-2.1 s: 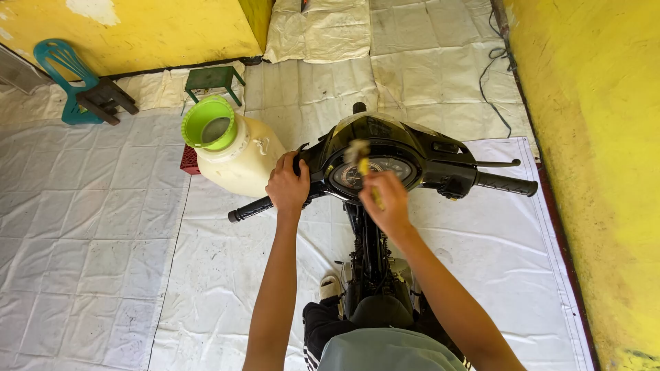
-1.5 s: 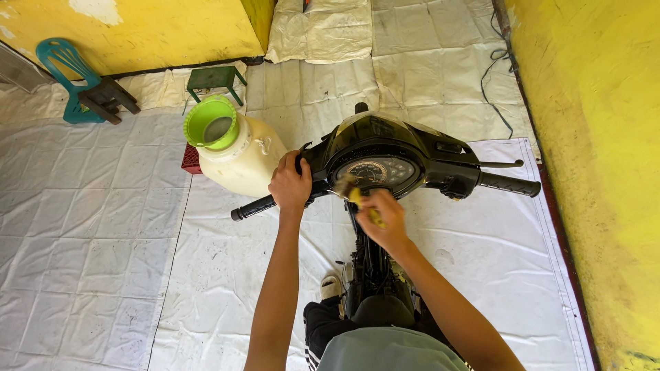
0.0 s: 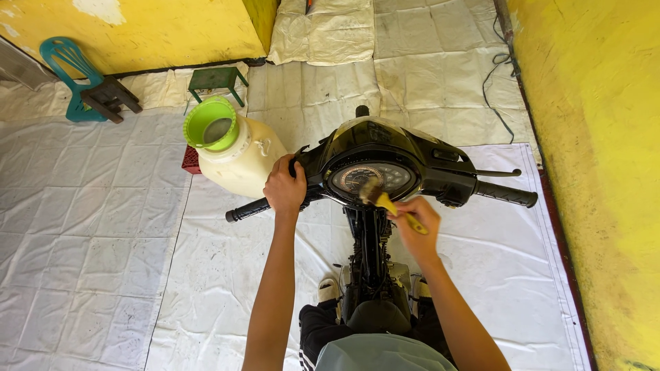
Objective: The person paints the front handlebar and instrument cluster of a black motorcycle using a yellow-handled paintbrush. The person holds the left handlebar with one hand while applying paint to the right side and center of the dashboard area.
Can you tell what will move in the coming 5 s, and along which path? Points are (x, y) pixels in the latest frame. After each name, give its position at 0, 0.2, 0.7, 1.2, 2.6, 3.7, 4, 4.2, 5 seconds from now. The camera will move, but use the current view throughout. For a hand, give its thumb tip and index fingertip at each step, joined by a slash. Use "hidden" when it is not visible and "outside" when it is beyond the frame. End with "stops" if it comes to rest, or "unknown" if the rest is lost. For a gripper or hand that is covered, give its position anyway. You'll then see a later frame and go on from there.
yellow-handled paintbrush: (392, 207) (426, 191) (400, 200) (411, 198) (426, 192) (436, 217) (438, 205) (440, 215) (475, 211)
left hand: (297, 165)/(292, 159) (298, 165)/(292, 159) (296, 165)/(291, 159) (297, 166)/(291, 160) (288, 166)/(290, 159) stops
right hand: (397, 210)/(398, 208) (435, 196)/(434, 196) (407, 205)/(409, 203) (415, 202)/(416, 199) (420, 207)/(418, 202) (436, 231)/(434, 227) (434, 222)/(431, 217) (439, 228)/(438, 224) (474, 223)/(472, 220)

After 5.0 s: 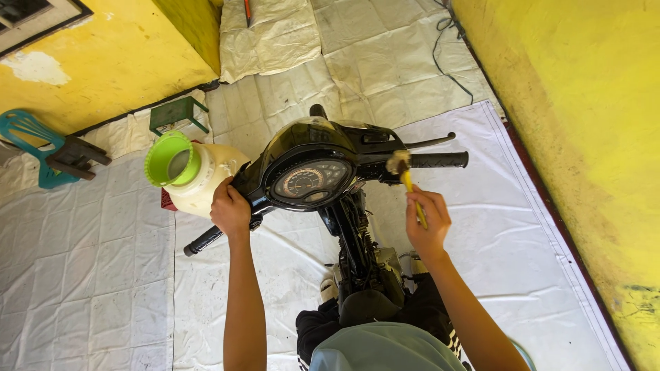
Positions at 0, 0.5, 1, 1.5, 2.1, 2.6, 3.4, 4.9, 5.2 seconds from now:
yellow-handled paintbrush: (408, 184) (394, 174) (397, 177) (390, 185) (399, 170) (419, 188) (449, 177) (453, 188) (429, 188)
right hand: (411, 196)/(408, 195) (394, 183)/(392, 180) (400, 186)/(397, 184) (394, 195)/(392, 193) (403, 177)/(400, 176) (422, 198)/(415, 200) (450, 182)/(446, 183) (448, 204)/(439, 207) (426, 203)/(419, 208)

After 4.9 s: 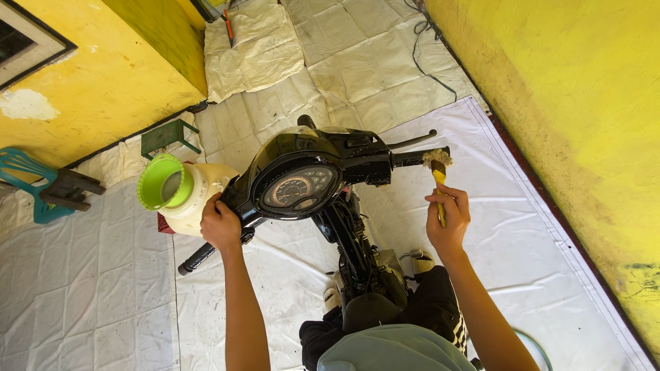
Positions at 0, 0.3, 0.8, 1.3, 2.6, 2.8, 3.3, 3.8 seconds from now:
yellow-handled paintbrush: (439, 182) (416, 184) (449, 181) (429, 186) (439, 172) (423, 172) (431, 169) (447, 185)
right hand: (437, 198)/(428, 202) (415, 200)/(409, 204) (449, 188)/(453, 199) (424, 185)/(430, 197) (435, 181)/(428, 189) (421, 179)/(420, 182) (432, 178)/(431, 176) (446, 193)/(443, 196)

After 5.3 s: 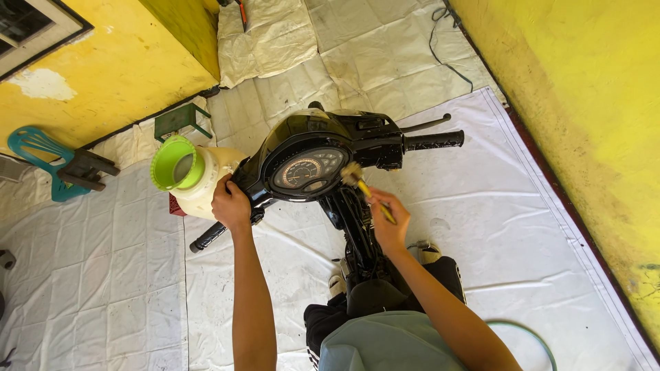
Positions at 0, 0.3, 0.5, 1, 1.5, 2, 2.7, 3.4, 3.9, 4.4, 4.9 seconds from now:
yellow-handled paintbrush: (366, 191) (405, 177) (397, 186) (395, 195) (401, 187) (360, 136) (364, 132) (361, 130) (403, 136) (379, 154) (393, 141)
right hand: (379, 192)/(380, 188) (411, 185)/(410, 182) (400, 197)/(400, 194) (392, 204)/(390, 203) (402, 194)/(400, 191) (358, 144)/(355, 140) (365, 141)/(359, 137) (367, 136)/(358, 133) (406, 144)/(400, 140) (383, 163)/(377, 160) (396, 148)/(392, 145)

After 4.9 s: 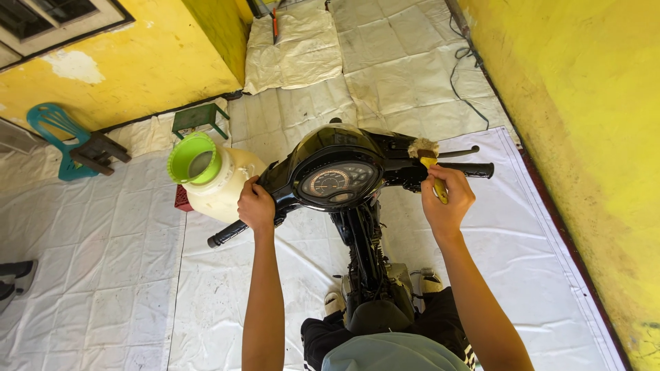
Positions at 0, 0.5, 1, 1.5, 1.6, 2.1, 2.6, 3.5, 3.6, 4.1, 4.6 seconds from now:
yellow-handled paintbrush: (431, 168) (386, 158) (306, 162) (342, 139) (339, 139) (301, 161) (356, 144) (358, 156) (344, 156) (307, 174) (347, 136)
right hand: (432, 175)/(430, 172) (388, 163)/(385, 158) (309, 172)/(303, 169) (341, 141)/(340, 139) (336, 141)/(333, 139) (308, 168)/(302, 166) (351, 144)/(351, 144) (351, 161)/(349, 162) (338, 163)/(335, 163) (312, 181)/(307, 182) (344, 138)/(352, 129)

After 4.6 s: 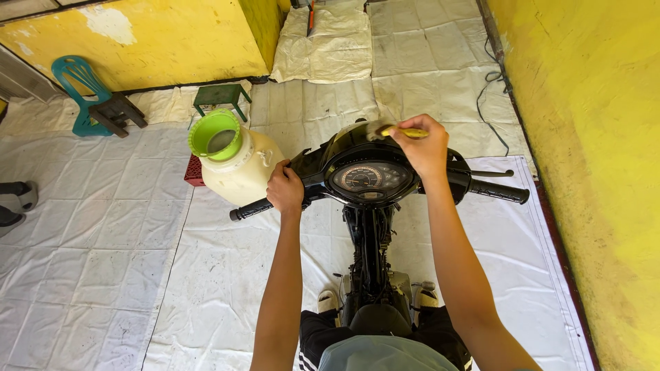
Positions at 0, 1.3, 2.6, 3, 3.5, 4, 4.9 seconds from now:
yellow-handled paintbrush: (396, 132) (437, 125) (308, 120) (392, 98) (376, 158) (368, 213) (370, 201)
right hand: (392, 133)/(402, 126) (439, 118)/(452, 109) (309, 120)/(306, 112) (390, 97)/(396, 88) (373, 161)/(369, 164) (369, 211)/(369, 213) (369, 204)/(367, 207)

